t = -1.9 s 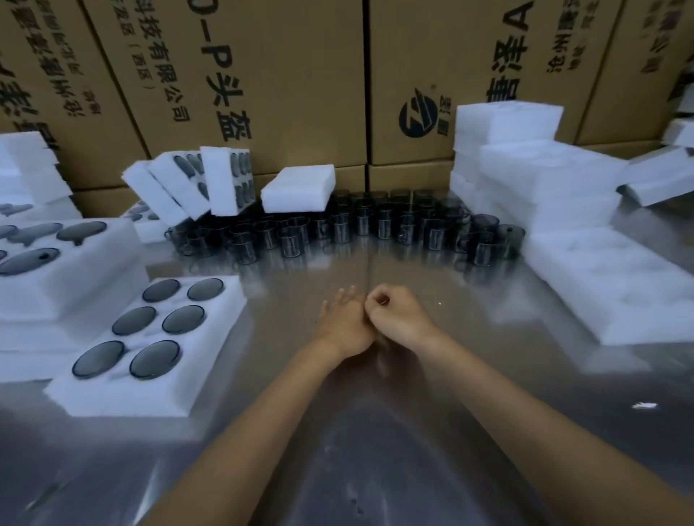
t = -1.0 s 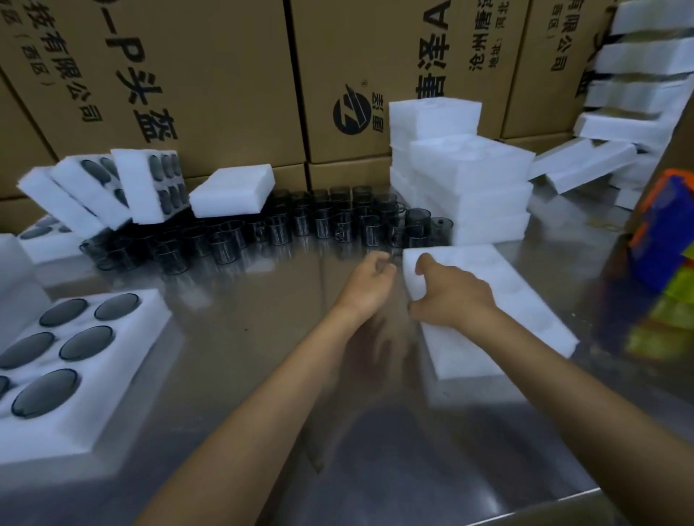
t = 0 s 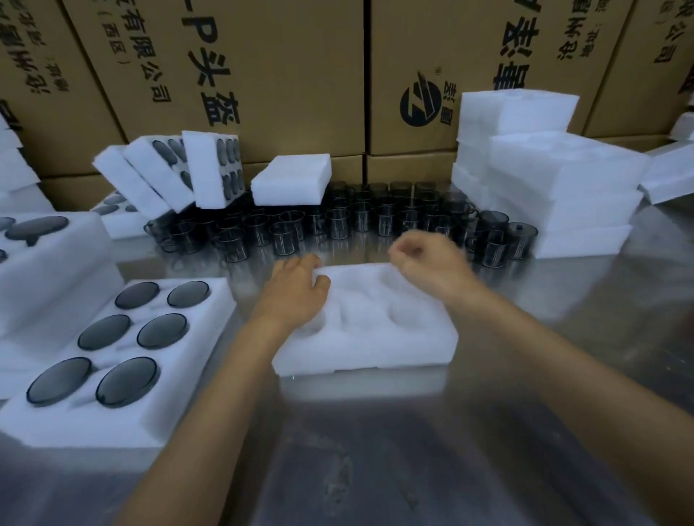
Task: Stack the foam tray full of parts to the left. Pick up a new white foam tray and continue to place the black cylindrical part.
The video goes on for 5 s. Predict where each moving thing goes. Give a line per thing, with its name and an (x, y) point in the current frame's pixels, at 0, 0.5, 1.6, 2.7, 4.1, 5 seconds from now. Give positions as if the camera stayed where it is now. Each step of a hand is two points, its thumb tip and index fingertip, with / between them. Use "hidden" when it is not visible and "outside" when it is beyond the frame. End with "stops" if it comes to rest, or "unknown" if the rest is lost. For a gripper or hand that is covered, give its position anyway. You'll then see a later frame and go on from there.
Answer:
white foam tray: (367, 320) (375, 333) stops
black translucent cup: hidden (465, 242) (311, 281) (318, 294) hidden (313, 293)
black translucent cup: (285, 239) (285, 239) (285, 239) (285, 239) (360, 280) (368, 292)
left hand: (321, 275)/(320, 263) (322, 275)/(326, 275) (317, 290)/(301, 258) (292, 266)/(296, 247) (356, 298)/(367, 250) (367, 292)/(378, 263)
right hand: (391, 255)/(383, 255) (461, 259)/(470, 237) (324, 266)/(316, 255) (318, 280)/(319, 280) (387, 289)/(382, 293) (382, 298)/(374, 286)

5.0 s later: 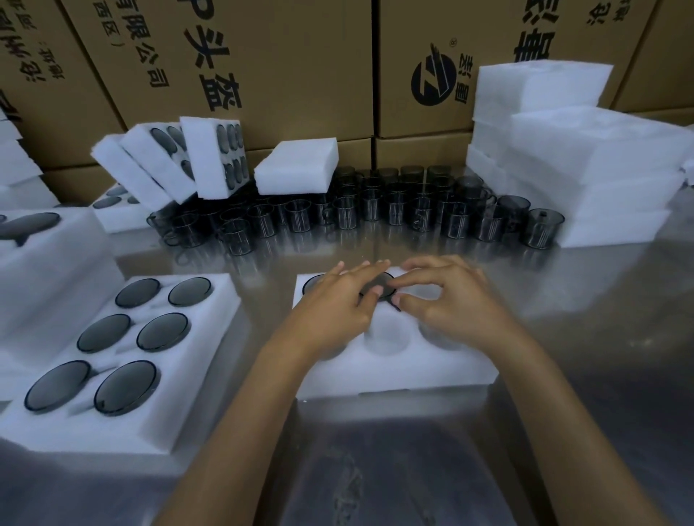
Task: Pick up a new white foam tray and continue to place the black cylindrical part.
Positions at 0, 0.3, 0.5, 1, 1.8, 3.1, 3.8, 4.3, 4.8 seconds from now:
black translucent cup: (347, 212) (347, 212) (350, 212) (358, 233) (424, 264) (433, 295) (426, 288) stops
left hand: (377, 288)/(389, 257) (333, 241)/(346, 223) (348, 218)/(345, 204) (369, 236)/(349, 233) (423, 273)/(422, 226) (437, 302)/(437, 268) (433, 257)/(428, 249) (425, 218)/(419, 216) (407, 227)/(394, 216)
right hand: (393, 295)/(385, 281) (449, 249)/(441, 244) (437, 260)/(429, 260) (446, 258)/(437, 261) (436, 245)/(440, 238) (438, 275)/(448, 273) (456, 248)/(445, 265) (472, 241)/(452, 266) (443, 223)/(440, 208)

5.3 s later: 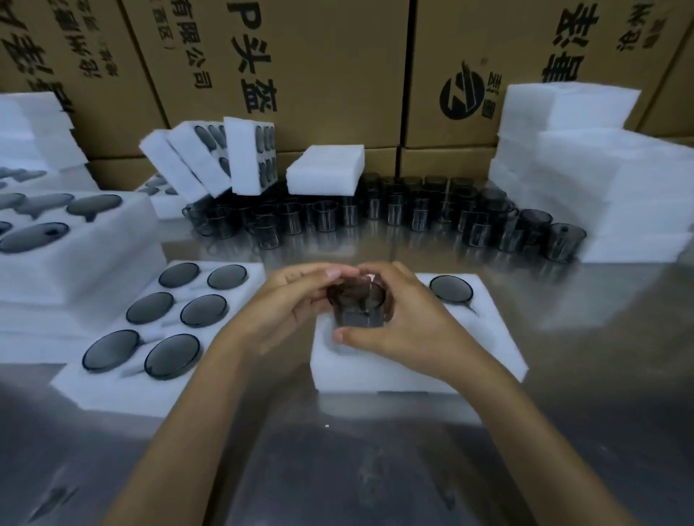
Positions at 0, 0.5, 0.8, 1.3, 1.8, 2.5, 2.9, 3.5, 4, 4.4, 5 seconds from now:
black translucent cup: (359, 303) (342, 320) (345, 331) (344, 335) (355, 330) stops
black translucent cup: (266, 231) (266, 231) (266, 231) (266, 231) (262, 222) (376, 238) (397, 309) (406, 326) (405, 331) stops
left hand: (340, 274)/(355, 270) (346, 294)/(338, 268) (348, 311)/(339, 265) (328, 275)/(320, 249) (281, 239)/(274, 242) (398, 269)/(382, 227) (431, 339)/(395, 294) (438, 346)/(391, 316) (425, 347)/(395, 324) (317, 239)/(329, 228) (328, 230)/(323, 219)
right hand: (333, 332)/(348, 271) (322, 333)/(332, 294) (326, 353)/(337, 314) (329, 323)/(340, 317) (379, 272)/(377, 282) (403, 240)/(402, 226) (418, 297)/(412, 302) (422, 312)/(412, 315) (416, 317)/(413, 317) (477, 264)/(468, 266) (477, 268)/(471, 288)

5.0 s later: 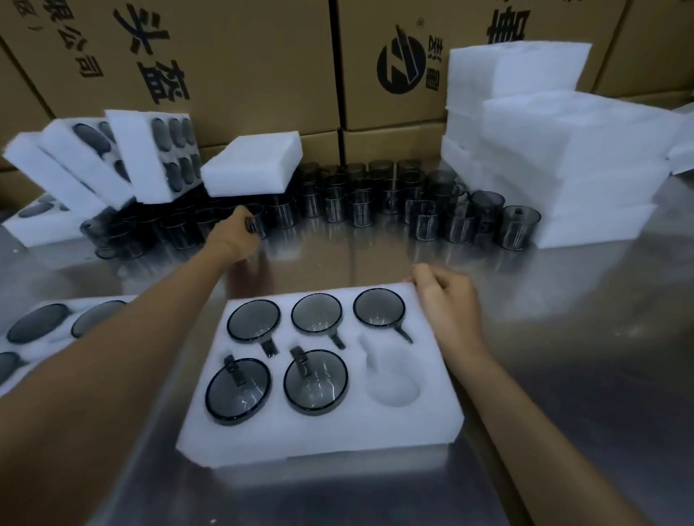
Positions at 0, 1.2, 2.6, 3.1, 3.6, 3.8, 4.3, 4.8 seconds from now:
black translucent cup: (254, 222) (406, 352) (392, 362) stops
left hand: (255, 237)/(250, 224) (445, 348)/(402, 321) (416, 401)/(403, 332) (402, 384)/(384, 318) (394, 378)/(369, 293) (385, 352)/(358, 282) (383, 356)/(356, 284) (370, 346)/(351, 290)
right hand: (417, 273)/(413, 295) (399, 312)/(399, 319) (382, 368)/(391, 292) (410, 339)/(403, 287) (409, 358)/(402, 289) (401, 348)/(401, 281) (395, 346)/(403, 282) (394, 345)/(387, 298)

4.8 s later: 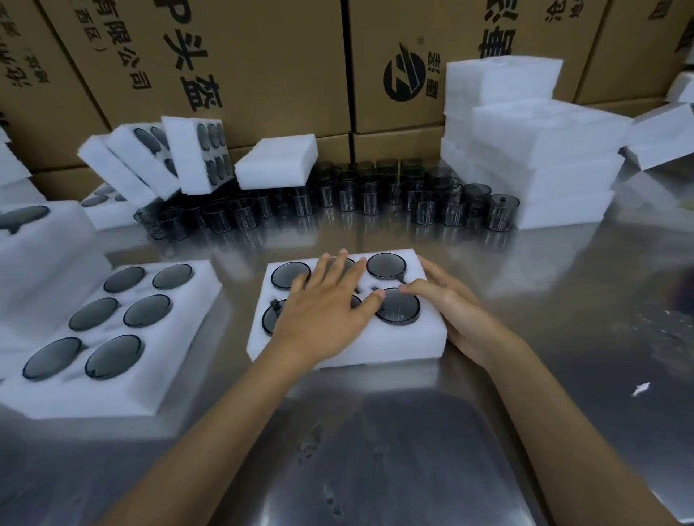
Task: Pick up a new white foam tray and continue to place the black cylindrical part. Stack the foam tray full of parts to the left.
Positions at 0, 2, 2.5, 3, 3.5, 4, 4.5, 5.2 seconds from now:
white foam tray: (347, 309) (132, 287) (124, 308) (113, 304) stops
black translucent cup: (291, 275) (52, 306) (41, 327) (30, 333) stops
black translucent cup: (343, 269) (71, 263) (65, 283) stops
black translucent cup: (386, 266) (111, 231) (105, 248) stops
black translucent cup: (276, 318) (115, 302) (100, 327) (91, 331) stops
black translucent cup: (345, 309) (138, 256) (128, 280) stops
black translucent cup: (397, 306) (174, 225) (162, 245) stops
white foam tray: (550, 130) (550, 130) (550, 130) (550, 130) (550, 130) (502, 140) (389, 246) (378, 295)
right hand: (397, 288)/(392, 256) (134, 263)/(160, 268) (131, 280)/(160, 326) (343, 253)/(336, 264) (472, 162)/(485, 137) (506, 158)/(515, 131) (450, 271)/(441, 250) (429, 207)/(422, 211)

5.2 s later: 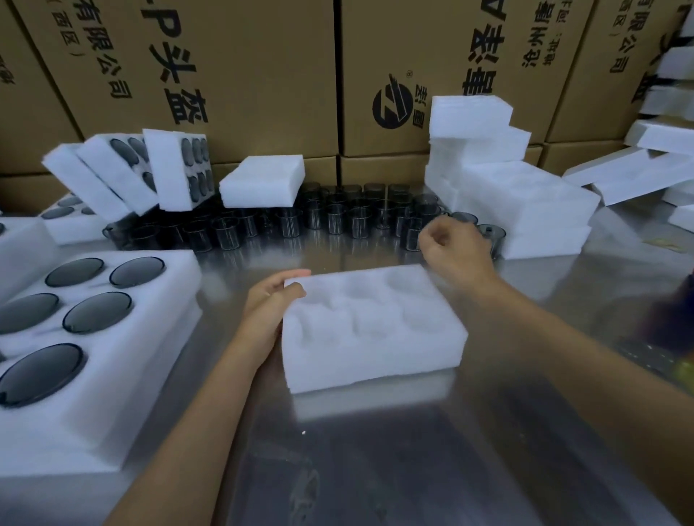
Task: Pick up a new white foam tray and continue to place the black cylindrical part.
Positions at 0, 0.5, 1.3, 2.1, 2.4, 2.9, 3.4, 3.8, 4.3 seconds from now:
black translucent cup: (410, 233) (408, 237) (311, 262) (311, 289) (310, 289) (313, 295) stops
black translucent cup: (441, 239) (441, 239) (441, 239) (441, 239) (441, 239) (441, 239) (441, 239) (437, 235) (430, 250)
left hand: (303, 292)/(310, 274) (301, 287)/(310, 274) (330, 281)/(309, 251) (300, 284)/(302, 268) (300, 288)/(301, 265) (308, 298)/(316, 268) (306, 299)/(314, 269) (273, 283)/(278, 273) (276, 281)/(283, 272)
right hand: (424, 238)/(416, 241) (399, 245)/(402, 240) (295, 246)/(314, 232) (324, 296)/(332, 278) (323, 296)/(315, 258) (321, 304)/(311, 270) (319, 311)/(309, 279) (431, 247)/(428, 237) (419, 249)/(437, 253)

